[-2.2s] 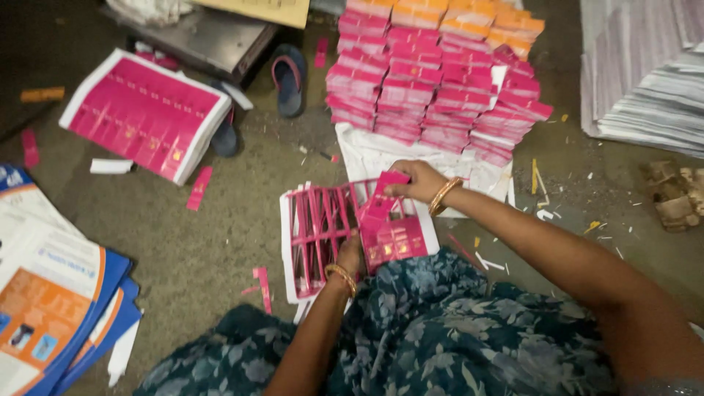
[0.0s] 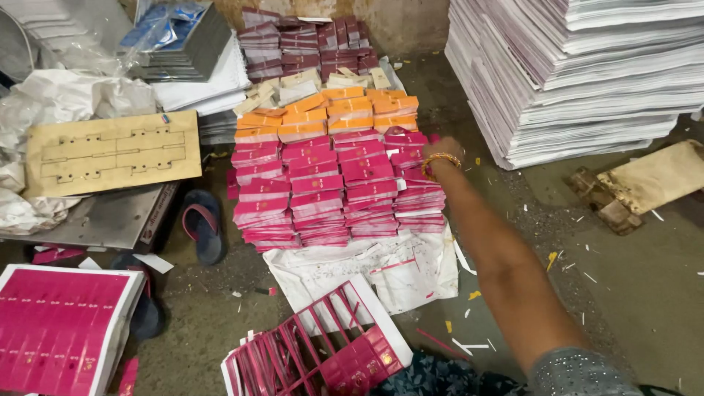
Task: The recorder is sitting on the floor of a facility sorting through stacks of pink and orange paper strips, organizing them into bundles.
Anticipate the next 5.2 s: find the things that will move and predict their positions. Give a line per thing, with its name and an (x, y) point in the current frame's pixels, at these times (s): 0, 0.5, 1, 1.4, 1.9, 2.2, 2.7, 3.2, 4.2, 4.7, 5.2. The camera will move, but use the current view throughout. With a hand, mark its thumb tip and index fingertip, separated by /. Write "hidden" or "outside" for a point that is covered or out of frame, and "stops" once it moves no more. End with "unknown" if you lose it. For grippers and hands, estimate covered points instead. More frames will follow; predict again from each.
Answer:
die-cut pink sheet stack with white border: hidden (319, 344) (328, 370) (330, 366) (334, 351) (317, 359) (308, 375) (310, 377) (299, 375) (297, 381) (295, 388)
bundle of pink paper strips: (418, 144) (415, 142) (414, 143) (427, 155) stops
bundle of pink paper strips: hidden hidden hidden hidden (365, 339) (352, 356) (348, 378) (345, 385) (407, 167) (437, 163) (429, 172)
right hand: (428, 147)/(441, 148) (434, 149)/(444, 151) (413, 159)/(415, 138) (371, 328)/(369, 322) (378, 308)/(385, 294) (361, 321)/(367, 315) (349, 342)/(353, 337) (341, 343)/(358, 336) (430, 165)/(428, 171) (460, 162)/(461, 169) (446, 172)/(455, 177)

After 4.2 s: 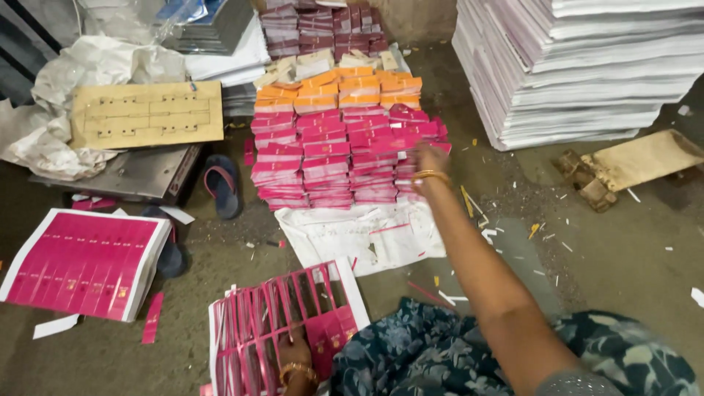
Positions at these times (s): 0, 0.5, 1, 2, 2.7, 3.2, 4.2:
die-cut pink sheet stack with white border: (288, 330) (286, 335) (284, 340) (280, 343) (278, 341) (283, 354) (275, 345)
bundle of pink paper strips: (398, 144) (428, 145) (420, 153) stops
bundle of pink paper strips: hidden hidden hidden (329, 340) (325, 354) (331, 335) (360, 171)
right hand: (419, 142)/(417, 148) (449, 144)/(450, 151) (435, 153)/(444, 159) (326, 318)/(331, 324) (335, 342)/(326, 324) (326, 317)/(322, 308) (375, 168)/(375, 175)

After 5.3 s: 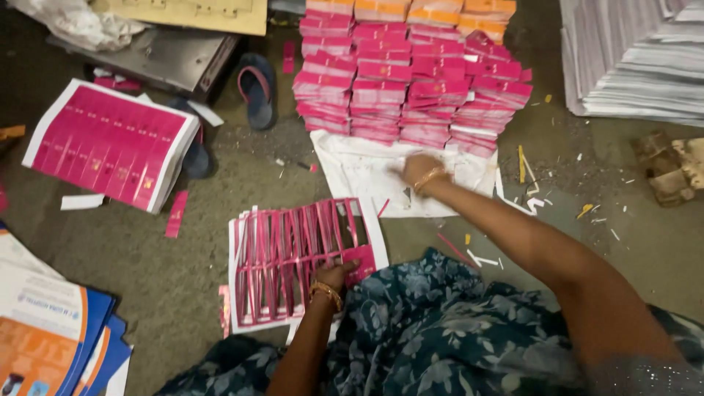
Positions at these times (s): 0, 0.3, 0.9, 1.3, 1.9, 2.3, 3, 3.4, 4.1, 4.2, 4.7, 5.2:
die-cut pink sheet stack with white border: (306, 262) (300, 264) (295, 269) (298, 269) (298, 271) (290, 274) (292, 271) (294, 261) (290, 266) (291, 269) (299, 251) (292, 250)
bundle of pink paper strips: hidden hidden (348, 269) (351, 272) (358, 273) (353, 283) (433, 91) (437, 88) (448, 89) stops
bundle of pink paper strips: hidden hidden hidden hidden hidden hidden hidden hidden (354, 260) (347, 259) (340, 243) (336, 241)
left hand: (356, 261)/(347, 261) (349, 260)/(343, 256) (341, 255)/(340, 249) (351, 260)/(352, 259) (354, 270)/(355, 264) (329, 251)/(337, 258) (348, 257)/(342, 272) (350, 254)/(339, 265) (348, 256)/(345, 256) (345, 255)/(342, 248) (335, 243)/(335, 232) (328, 232)/(324, 225)
right hand: (387, 169)/(412, 171) (349, 225)/(360, 230) (339, 228)/(353, 231) (341, 232)/(357, 229) (345, 259)/(345, 252) (348, 279)/(347, 264) (393, 84)/(395, 96) (391, 68)/(405, 86) (344, 230)/(360, 240) (345, 226)/(351, 234) (327, 193)/(327, 209) (327, 196)/(334, 196)

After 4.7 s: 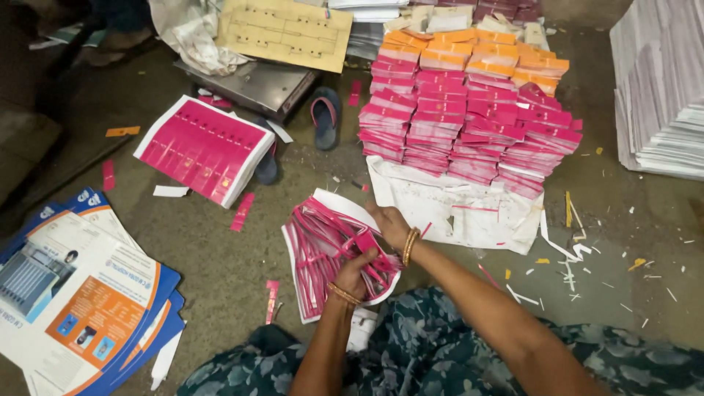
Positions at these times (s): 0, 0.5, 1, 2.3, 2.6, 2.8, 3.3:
die-cut pink sheet stack with white border: (339, 253) (334, 249) (323, 244) hidden outside outside outside
bundle of pink paper strips: (376, 251) (373, 247) (374, 243) (535, 88) hidden hidden hidden
right hand: (370, 204)/(368, 220) (372, 203)/(377, 205) (358, 234)/(361, 222) (499, 89)/(496, 92) (287, 115)/(286, 116) (252, 111)/(251, 113) (371, 104)/(369, 102)

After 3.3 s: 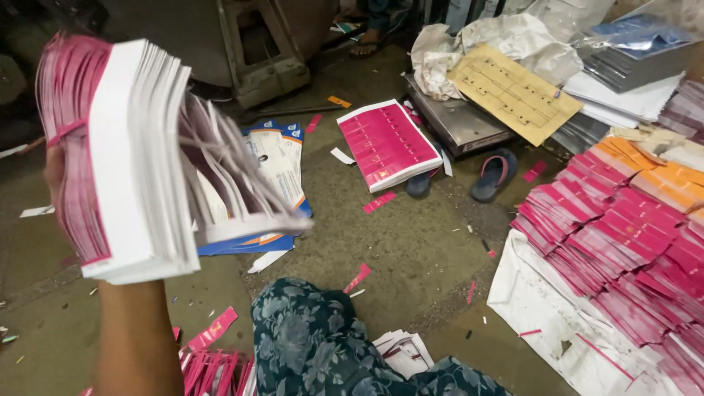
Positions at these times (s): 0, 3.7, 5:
right hand: (585, 173)/(582, 171) (677, 182)/outside (410, 155)/(415, 167)

